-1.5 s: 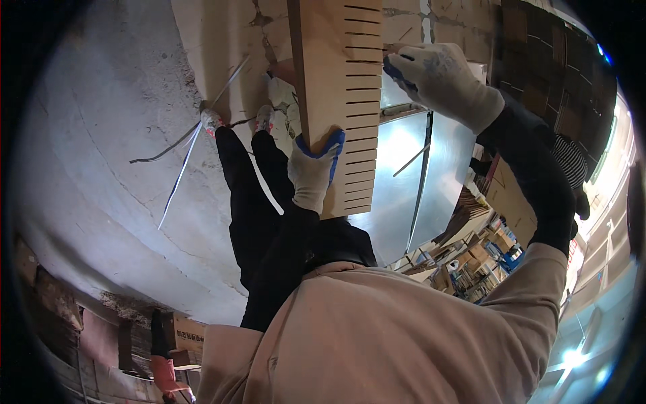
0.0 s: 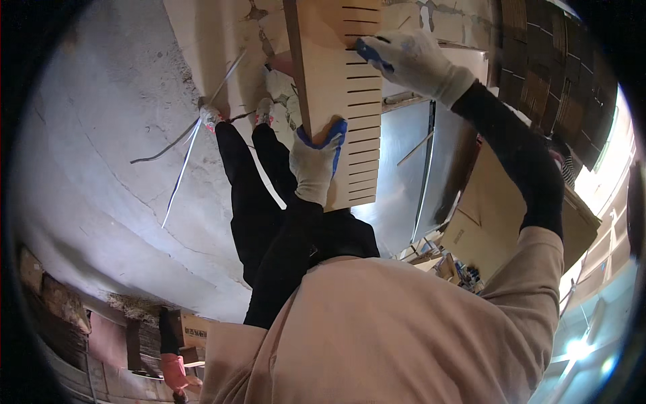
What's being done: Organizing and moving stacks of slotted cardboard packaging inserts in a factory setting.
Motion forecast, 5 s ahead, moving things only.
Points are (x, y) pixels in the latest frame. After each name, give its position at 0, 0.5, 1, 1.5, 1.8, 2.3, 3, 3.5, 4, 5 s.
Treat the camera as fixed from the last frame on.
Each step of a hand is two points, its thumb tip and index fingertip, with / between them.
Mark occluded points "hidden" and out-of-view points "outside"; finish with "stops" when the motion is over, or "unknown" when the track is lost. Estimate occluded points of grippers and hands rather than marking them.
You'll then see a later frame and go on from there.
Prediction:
stack of slotted cardboard inserts: (338, 61) (339, 62) (334, 56) (330, 56) (269, 65) hidden hidden hidden (274, 301) (265, 359)
thin dark metal blade: (355, 46) (368, 51) (376, 50) (395, 46) (455, 40) (367, 88) (378, 121) (401, 116) (401, 116) hidden
left hand: (344, 133)/(312, 125) (340, 134)/(309, 123) (336, 133)/(310, 124) (324, 134)/(305, 123) (255, 139)/(290, 136) (126, 79)/(177, 96) (115, 73)/(120, 100) (109, 78)/(120, 119) (179, 266)/(173, 279) (249, 330)/(245, 324)
right hand: (373, 54)/(368, 43) (388, 58)/(380, 46) (390, 58)/(385, 49) (414, 52)/(416, 46) (459, 64)/(451, 57) (355, 110)/(349, 100) (357, 118)/(352, 113) (268, 126)/(262, 115) (217, 311)/(223, 298) (222, 355)/(226, 348)

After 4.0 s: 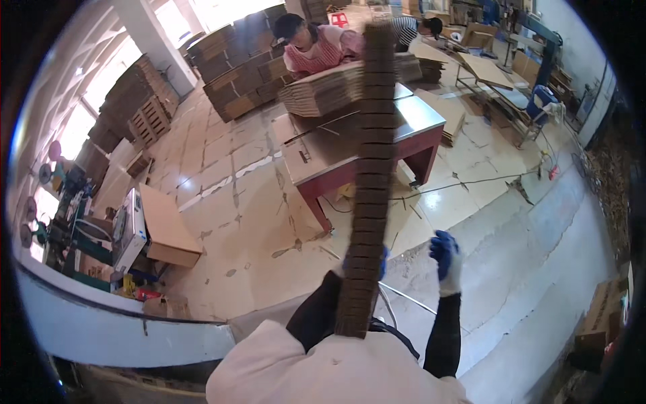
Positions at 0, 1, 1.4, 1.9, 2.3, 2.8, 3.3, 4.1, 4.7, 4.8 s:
stack of slotted cardboard inserts: (373, 182) (561, 201) (561, 180) (597, 203) (606, 222) (612, 232) (622, 223) hidden hidden hidden
left hand: (362, 240)/(380, 253) (512, 219)/(515, 226) (550, 214)/(553, 231) (588, 232)/(588, 249) (595, 248)/(594, 257) (599, 237)/(599, 249) (614, 225)/(611, 232) (627, 209)/(625, 214) unknown
right hand: (447, 238)/(438, 233) (559, 257)/(554, 252) (594, 225)/(587, 218) (611, 227)/(611, 222) (617, 238)/(617, 237) (630, 243)/(630, 243) unknown

